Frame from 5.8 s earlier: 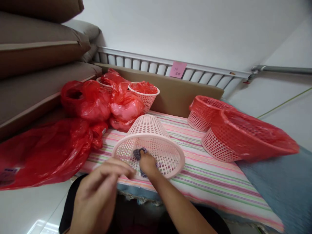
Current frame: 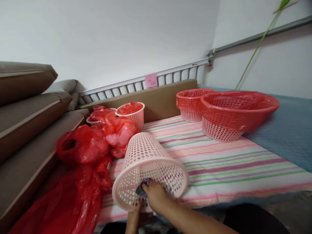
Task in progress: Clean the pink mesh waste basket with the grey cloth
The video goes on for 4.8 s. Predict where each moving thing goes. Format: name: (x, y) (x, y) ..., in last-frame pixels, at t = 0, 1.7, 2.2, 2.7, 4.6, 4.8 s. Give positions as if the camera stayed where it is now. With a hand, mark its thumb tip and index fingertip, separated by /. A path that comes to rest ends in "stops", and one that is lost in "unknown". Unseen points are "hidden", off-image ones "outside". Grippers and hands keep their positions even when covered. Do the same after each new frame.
grey cloth: (144, 188) (148, 191) (145, 182) (143, 174) (146, 196) (142, 190)
left hand: (141, 195)/(140, 195) (150, 198)/(145, 194) (148, 198)/(145, 198) (148, 197)/(144, 197) (142, 196)/(138, 193) (143, 198)/(139, 195)
right hand: (150, 195)/(146, 190) (155, 197)/(151, 194) (143, 157)/(142, 153) (145, 170)/(143, 166) (155, 208)/(148, 199) (150, 194)/(145, 190)

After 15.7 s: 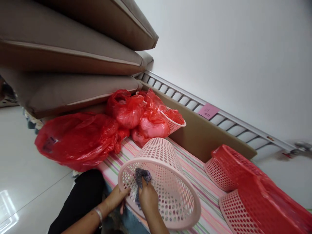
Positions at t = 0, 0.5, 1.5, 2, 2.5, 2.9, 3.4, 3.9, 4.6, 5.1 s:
grey cloth: (141, 178) (143, 173) (136, 183) (144, 169) (136, 176) (134, 185) (147, 167) (149, 169) stops
right hand: (143, 188)/(143, 177) (143, 179)/(144, 172) (138, 196)/(136, 184) (147, 160)/(147, 159) (137, 186)/(136, 175) (137, 199)/(135, 184) (149, 167)/(149, 165) (151, 172)/(151, 168) (150, 168)/(149, 166) (149, 168)/(149, 164)

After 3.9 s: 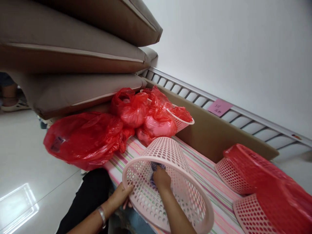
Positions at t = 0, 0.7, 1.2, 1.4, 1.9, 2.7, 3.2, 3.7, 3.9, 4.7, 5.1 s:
grey cloth: (156, 169) (153, 170) (153, 170) (148, 173) (151, 167) (147, 171) (149, 171) (151, 169) (146, 172) (149, 165) (150, 166)
left hand: (136, 183)/(136, 192) (139, 186)/(140, 189) (138, 187)/(139, 190) (138, 186)/(139, 190) (139, 185)/(138, 188) (132, 179)/(133, 189) (136, 179)/(136, 184) (135, 179)/(136, 183) (135, 180)/(135, 186) (135, 180)/(136, 185) (137, 184)/(136, 196)
right hand: (157, 172)/(157, 167) (156, 168)/(155, 165) (155, 168)/(155, 163) (148, 182)/(148, 173) (151, 173)/(150, 168) (150, 181)/(147, 171) (151, 180)/(150, 171) (153, 163)/(152, 160) (147, 181)/(145, 172) (153, 160)/(152, 158) (153, 161)/(152, 157)

